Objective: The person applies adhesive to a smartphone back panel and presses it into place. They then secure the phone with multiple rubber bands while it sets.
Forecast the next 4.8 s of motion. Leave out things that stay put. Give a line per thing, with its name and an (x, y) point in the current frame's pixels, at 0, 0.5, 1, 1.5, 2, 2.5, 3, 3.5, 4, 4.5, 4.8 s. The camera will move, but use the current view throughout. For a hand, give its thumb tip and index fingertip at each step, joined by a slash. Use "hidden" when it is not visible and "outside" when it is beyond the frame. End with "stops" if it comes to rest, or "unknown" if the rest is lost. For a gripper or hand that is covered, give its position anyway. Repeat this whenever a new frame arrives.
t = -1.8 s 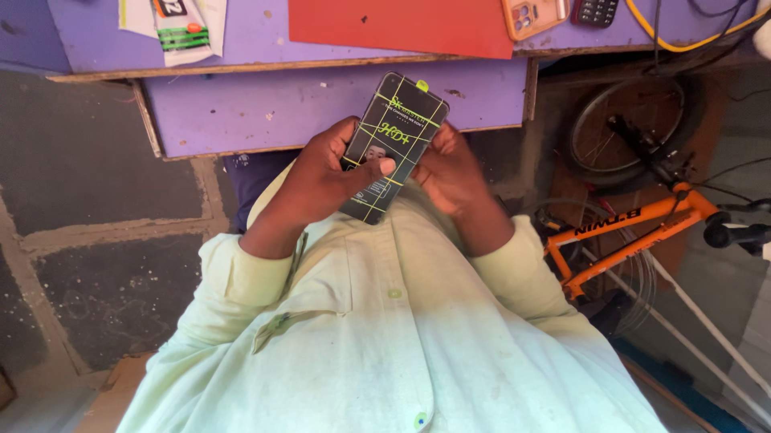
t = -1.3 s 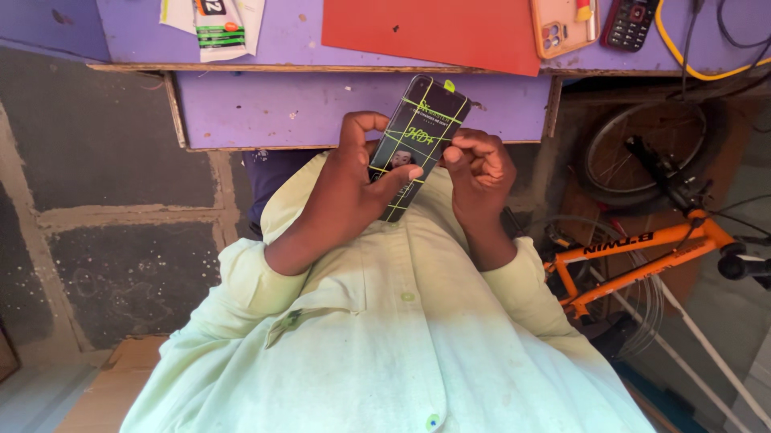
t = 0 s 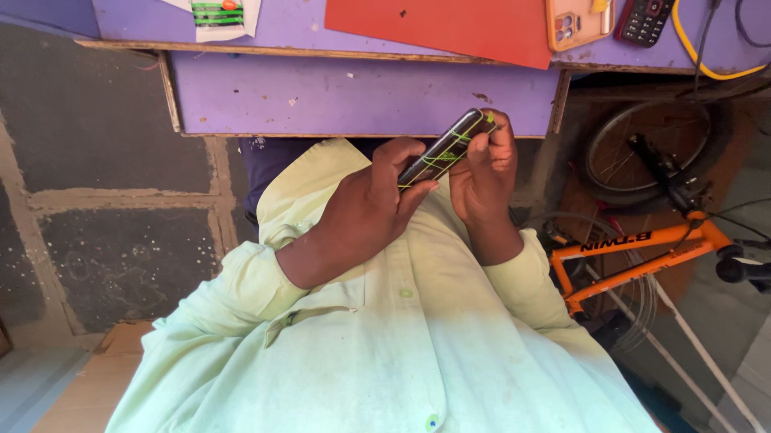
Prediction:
smartphone wrapped in green rubber bands: (443, 152) (465, 161) (457, 166) (456, 161) (449, 157) (449, 154) (443, 156) (441, 156) stops
left hand: (433, 190)/(410, 144) (416, 199)/(442, 174) (435, 195)/(412, 173) (430, 195)/(421, 171) (426, 188)/(403, 162) (417, 189)/(416, 159) (423, 186)/(411, 151) (423, 185)/(412, 158) (424, 185)/(397, 148) (425, 185)/(408, 155) (424, 185)/(405, 153)
right hand: (484, 136)/(477, 117) (509, 150)/(504, 123) (509, 157)/(507, 126) (507, 153)/(504, 122) (503, 142)/(500, 111) (495, 143)/(492, 117) (493, 137)/(489, 109) (490, 139)/(487, 109) stops

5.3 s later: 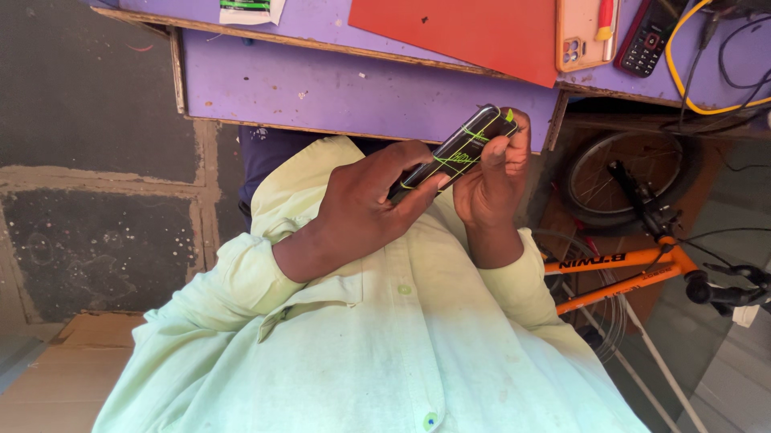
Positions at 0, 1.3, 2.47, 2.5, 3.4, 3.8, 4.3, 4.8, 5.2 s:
smartphone wrapped in green rubber bands: (453, 155) (453, 157) (452, 94) (453, 92) (436, 49) (438, 50) (436, 38) (433, 42) (461, 49)
left hand: (443, 184)/(429, 155) (443, 182)/(420, 146) (439, 108)/(419, 36) (440, 106)/(420, 33) (433, 57)/outside (432, 60)/outside (431, 55)/outside (428, 64)/outside (434, 76)/(426, 13)
right hand: (503, 142)/(500, 114) (504, 143)/(499, 115) (502, 106)/(476, 55) (503, 102)/(477, 54) (479, 106)/(480, 48) (465, 110)/(487, 49) (457, 112)/(486, 42) (418, 121)/(471, 34) (423, 134)/(478, 27)

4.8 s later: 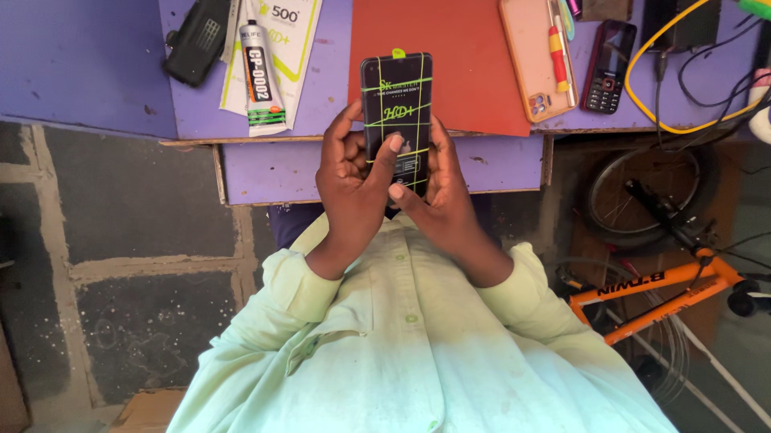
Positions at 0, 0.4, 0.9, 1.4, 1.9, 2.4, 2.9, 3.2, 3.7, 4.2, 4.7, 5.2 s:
smartphone wrapped in green rubber bands: (396, 126) (416, 130) (421, 144) (418, 152) (412, 165) (415, 162) (415, 163) (421, 151) (414, 149) (419, 145) (446, 4) outside
left hand: (395, 143)/(360, 102) (398, 154)/(384, 109) (404, 149)/(385, 101) (398, 162)/(393, 113) (378, 144)/(387, 124) (388, 165)/(388, 129) (383, 161)/(386, 135) (380, 152)/(378, 129) (369, 143)/(365, 123) (371, 140)/(368, 115) (395, 10)/outside outside
right hand: (393, 188)/(430, 113) (396, 198)/(432, 108) (411, 204)/(432, 116) (406, 218)/(426, 129) (399, 228)/(423, 139) (399, 226)/(427, 138) (399, 224)/(430, 138) (394, 210)/(453, 129) (393, 196)/(466, 132) (394, 192)/(464, 126) (401, 72)/outside (399, 1)/outside

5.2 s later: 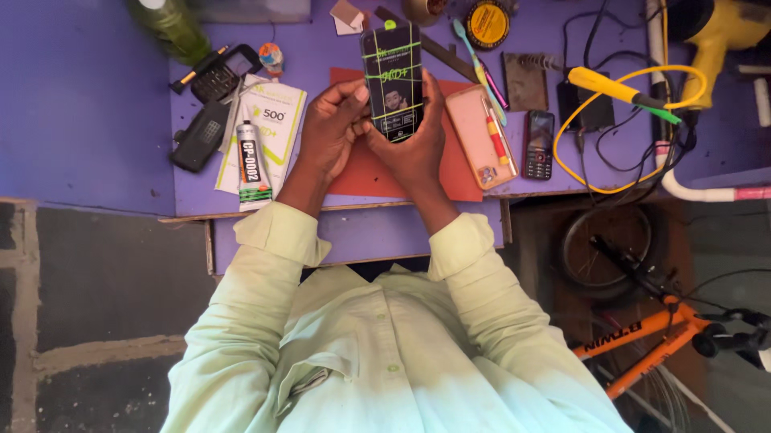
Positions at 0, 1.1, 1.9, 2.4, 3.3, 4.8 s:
smartphone wrapped in green rubber bands: (394, 82) (397, 89) (392, 92) (393, 89) (393, 94) (377, 100)
left hand: (359, 90)/(369, 84) (362, 99)/(376, 100) (359, 100)/(374, 101) (362, 104)/(379, 99) (364, 107)/(380, 103) (354, 100)/(376, 91)
right hand: (366, 127)/(427, 73) (368, 128)/(434, 79) (364, 133)/(430, 85) (366, 130)/(429, 81) (364, 133)/(431, 84) (369, 140)/(411, 87)

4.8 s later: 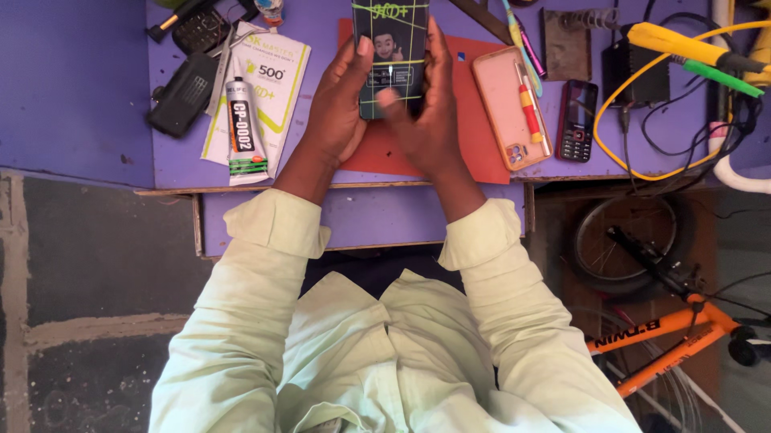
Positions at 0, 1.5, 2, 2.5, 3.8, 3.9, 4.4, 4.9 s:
smartphone wrapped in green rubber bands: (392, 43) (406, 57) (408, 60) (413, 66) (410, 58) (403, 54) stops
left hand: (364, 43)/(391, 32) (358, 40)/(427, 55) (361, 39)/(431, 60) (369, 43)/(435, 62) (360, 45)/(423, 58) stops
right hand: (382, 94)/(435, 26) (448, 57)/(453, 43) (449, 62)/(451, 50) (456, 55)/(459, 45) (449, 51)/(422, 72) (444, 59)/(417, 75) (450, 63)/(425, 76) (449, 60)/(428, 75)

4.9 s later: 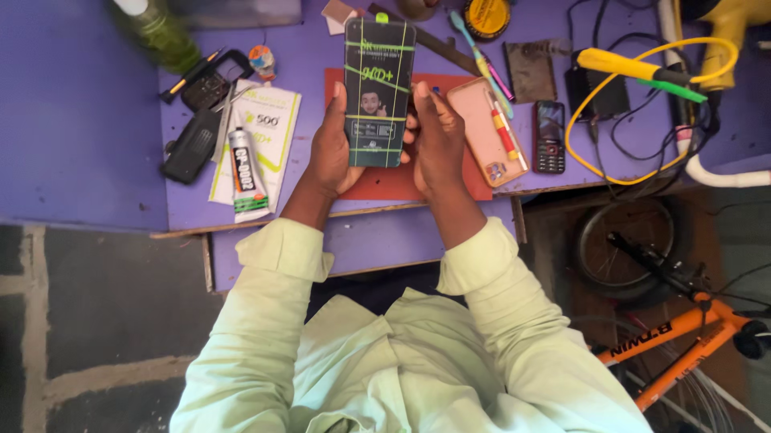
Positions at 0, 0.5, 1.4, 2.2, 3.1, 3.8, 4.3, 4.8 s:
smartphone wrapped in green rubber bands: (377, 93) (377, 93) (365, 82) (350, 75) (373, 101) (378, 106) (382, 107) (387, 99)
red and yellow screwdriver with thin metal tool: (505, 135) (505, 135) (504, 116) (416, 38) (432, 60) stops
left hand: (334, 84)/(397, 93) (335, 85)/(392, 92) (324, 76)/(387, 80) (308, 73)/(377, 73) (328, 85)/(396, 97) (332, 89)/(401, 104) (336, 90)/(404, 104) (340, 90)/(407, 99)
right hand: (420, 93)/(404, 108) (412, 105)/(398, 111) (508, 132)/(518, 126) (422, 46)/(436, 28) (415, 93)/(398, 84) (417, 111)/(400, 97) (421, 116)/(406, 95) (434, 103)/(413, 81)

